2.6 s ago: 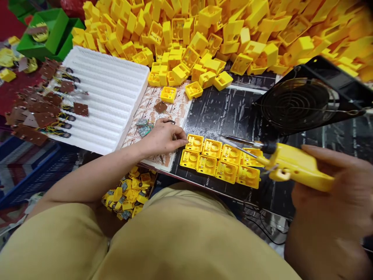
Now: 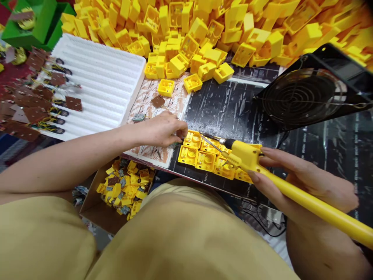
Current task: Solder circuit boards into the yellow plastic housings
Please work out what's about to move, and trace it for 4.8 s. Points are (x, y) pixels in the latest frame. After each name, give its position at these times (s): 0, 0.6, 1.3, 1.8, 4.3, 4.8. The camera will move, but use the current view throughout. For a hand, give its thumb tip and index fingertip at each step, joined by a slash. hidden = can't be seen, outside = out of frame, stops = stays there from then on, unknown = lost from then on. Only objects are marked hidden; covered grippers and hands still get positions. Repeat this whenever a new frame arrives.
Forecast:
yellow soldering gun: hidden (239, 166) (239, 162) (230, 165) hidden (266, 169)
brown circuit board with wired components: (158, 101) (159, 101) (159, 101) (158, 101) (160, 113) (152, 105)
left hand: (180, 139)/(181, 140) (181, 132)/(183, 132) (183, 132)/(185, 134) (183, 133)/(184, 133) (164, 109)/(167, 110) (183, 130)/(183, 130)

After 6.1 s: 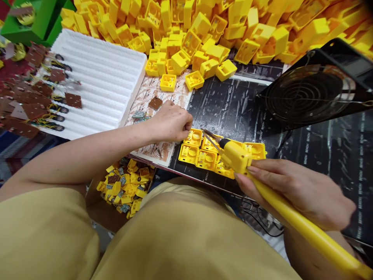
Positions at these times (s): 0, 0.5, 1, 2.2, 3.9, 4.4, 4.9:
yellow soldering gun: (247, 166) hidden hidden hidden (288, 179) (286, 180) (273, 181)
left hand: (185, 130)/(183, 132) (185, 131)/(184, 133) (159, 98)/(160, 99) (200, 137)/(196, 139) (201, 136)/(195, 140) (204, 128)/(200, 129) (204, 131)/(201, 132)

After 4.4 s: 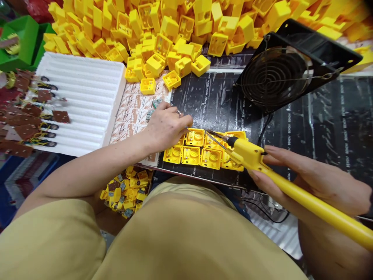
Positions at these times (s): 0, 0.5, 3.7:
yellow soldering gun: (259, 163) (245, 166) (300, 171)
left hand: (184, 125)/(183, 127) (186, 128)/(184, 130) (199, 138)/(197, 140)
right hand: (255, 169)/(257, 148) (238, 170)/(247, 168) (295, 179)/(326, 156)

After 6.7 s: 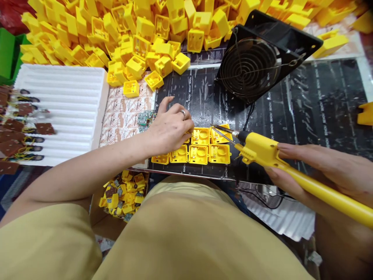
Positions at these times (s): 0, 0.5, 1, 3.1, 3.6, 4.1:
yellow soldering gun: (273, 158) (278, 159) (256, 161) hidden hidden (312, 156)
left hand: (190, 132)/(185, 134) (190, 127)/(187, 132) (189, 127)/(187, 132) (151, 106)/(153, 107) (202, 117)/(209, 120) (203, 126)/(199, 129)
right hand: (262, 166)/(268, 146) (270, 170)/(288, 144) (250, 169)/(258, 163) unknown

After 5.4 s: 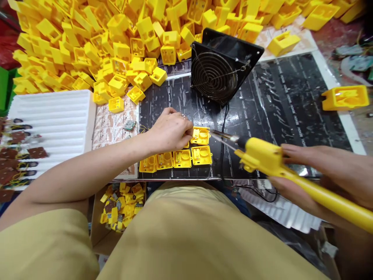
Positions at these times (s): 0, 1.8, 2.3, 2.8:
yellow soldering gun: (276, 165) (264, 162) (255, 155) hidden
left hand: (186, 135)/(184, 139) (188, 133)/(187, 138) (188, 129)/(187, 133) (188, 127)/(188, 130)
right hand: (264, 172)/(267, 153) (258, 171)/(264, 160) (254, 165)/(255, 145) unknown

